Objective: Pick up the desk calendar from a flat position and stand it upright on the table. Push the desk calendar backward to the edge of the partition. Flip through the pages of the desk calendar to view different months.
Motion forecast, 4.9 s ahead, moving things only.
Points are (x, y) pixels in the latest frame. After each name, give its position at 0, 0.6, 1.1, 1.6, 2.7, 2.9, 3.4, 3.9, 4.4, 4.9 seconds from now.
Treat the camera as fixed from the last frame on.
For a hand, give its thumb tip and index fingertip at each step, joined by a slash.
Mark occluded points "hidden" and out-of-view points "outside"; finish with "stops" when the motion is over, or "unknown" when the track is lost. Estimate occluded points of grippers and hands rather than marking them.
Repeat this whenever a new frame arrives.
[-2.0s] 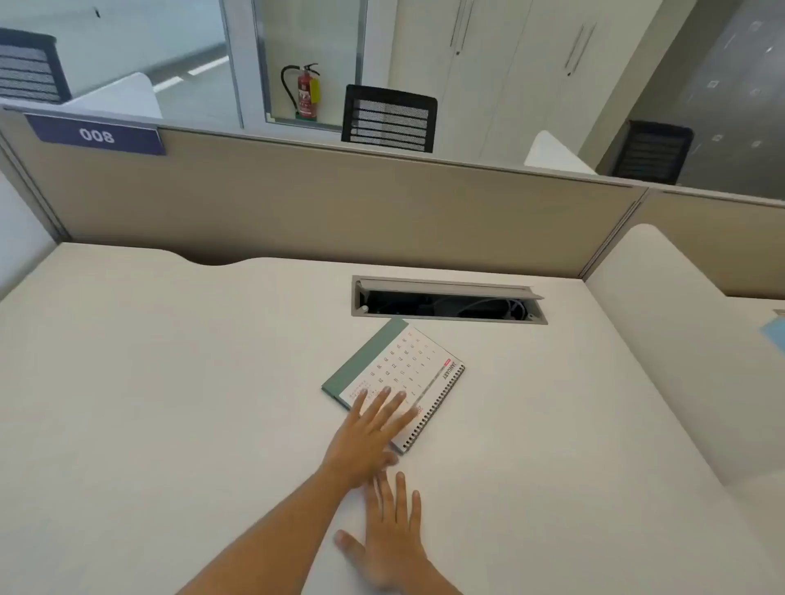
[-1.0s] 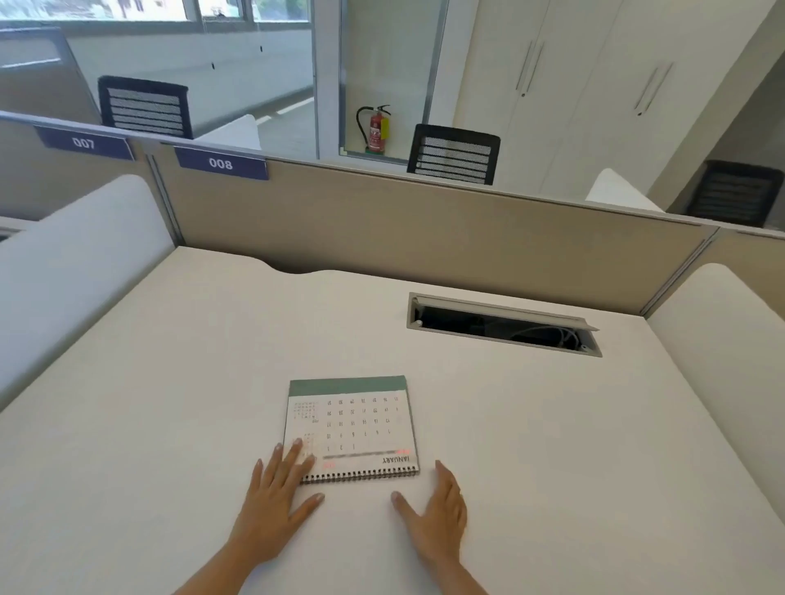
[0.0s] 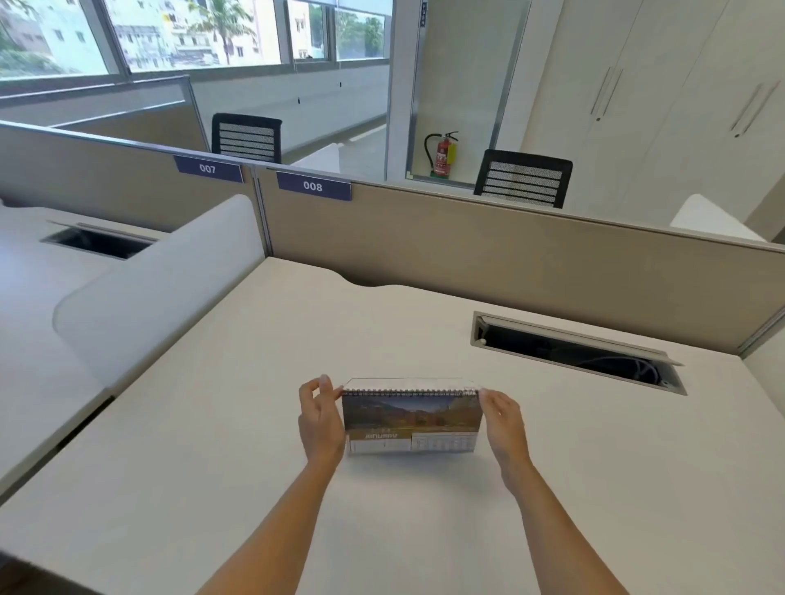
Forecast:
spiral-bound desk calendar: (411, 418) (413, 396) (410, 373) (400, 344) (408, 314) (407, 313) (407, 312) (407, 312) (404, 314) (399, 302)
left hand: (324, 378)/(330, 382) (353, 369)/(351, 371) (350, 349)/(361, 364) (344, 316)/(372, 335) (351, 292)/(354, 314) (350, 297)/(362, 313) (373, 322)/(373, 310) (364, 325)/(359, 314) (347, 310)/(360, 320) (326, 308)/(349, 325)
right hand: (480, 386)/(474, 393) (482, 375)/(473, 384) (454, 387)/(465, 376) (436, 369)/(442, 347) (429, 343)/(446, 325) (429, 344)/(459, 327) (424, 352)/(455, 330) (433, 355)/(451, 336) (440, 343)/(434, 345) (479, 253)/(449, 260)

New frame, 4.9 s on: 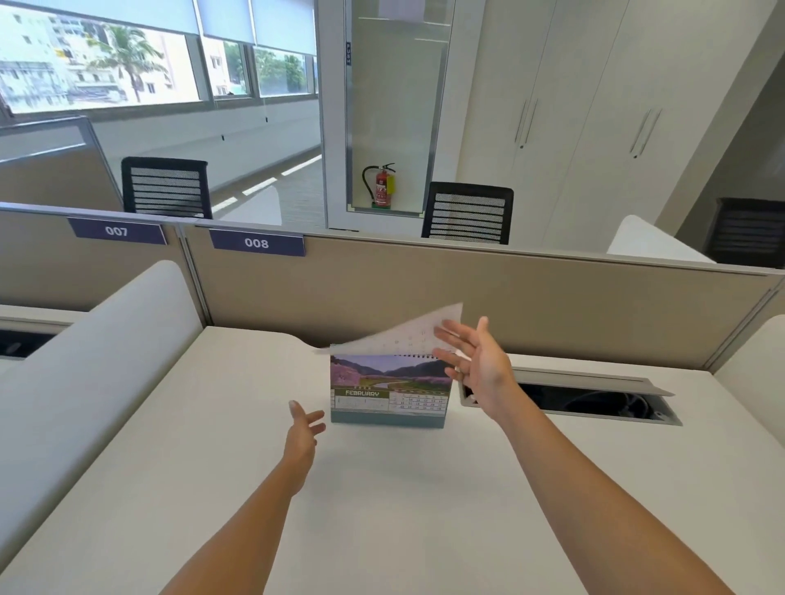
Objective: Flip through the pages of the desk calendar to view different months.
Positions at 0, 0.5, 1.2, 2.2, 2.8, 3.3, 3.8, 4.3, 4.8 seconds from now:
left hand: (294, 403)/(323, 414) (331, 408)/(313, 400) (354, 407)/(335, 388) (354, 415)/(342, 395) (348, 396)/(361, 407) (342, 317)/(362, 313) (351, 403)/(333, 386) (351, 411)/(336, 392) (340, 415)/(337, 415)
right hand: (478, 320)/(442, 328) (435, 368)/(456, 339) (427, 421)/(444, 397) (433, 429)/(454, 406) (477, 421)/(471, 428) (434, 479)/(439, 444) (426, 503)/(441, 464) stops

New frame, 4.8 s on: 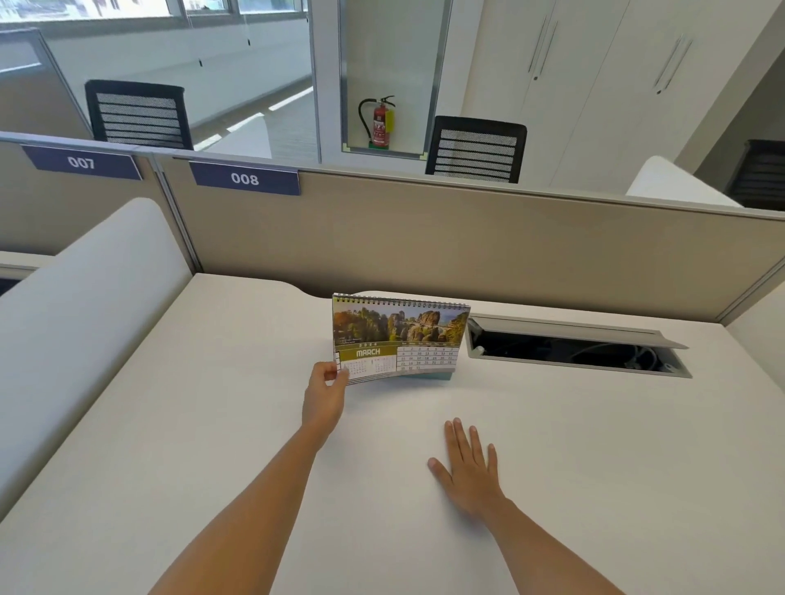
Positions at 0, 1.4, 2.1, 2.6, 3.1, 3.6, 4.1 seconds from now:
left hand: (345, 368)/(341, 367) (342, 293)/(337, 283) (364, 354)/(338, 333) (329, 351)/(341, 360) (325, 299)/(341, 305) (340, 253)/(351, 262) (400, 313)/(394, 284)

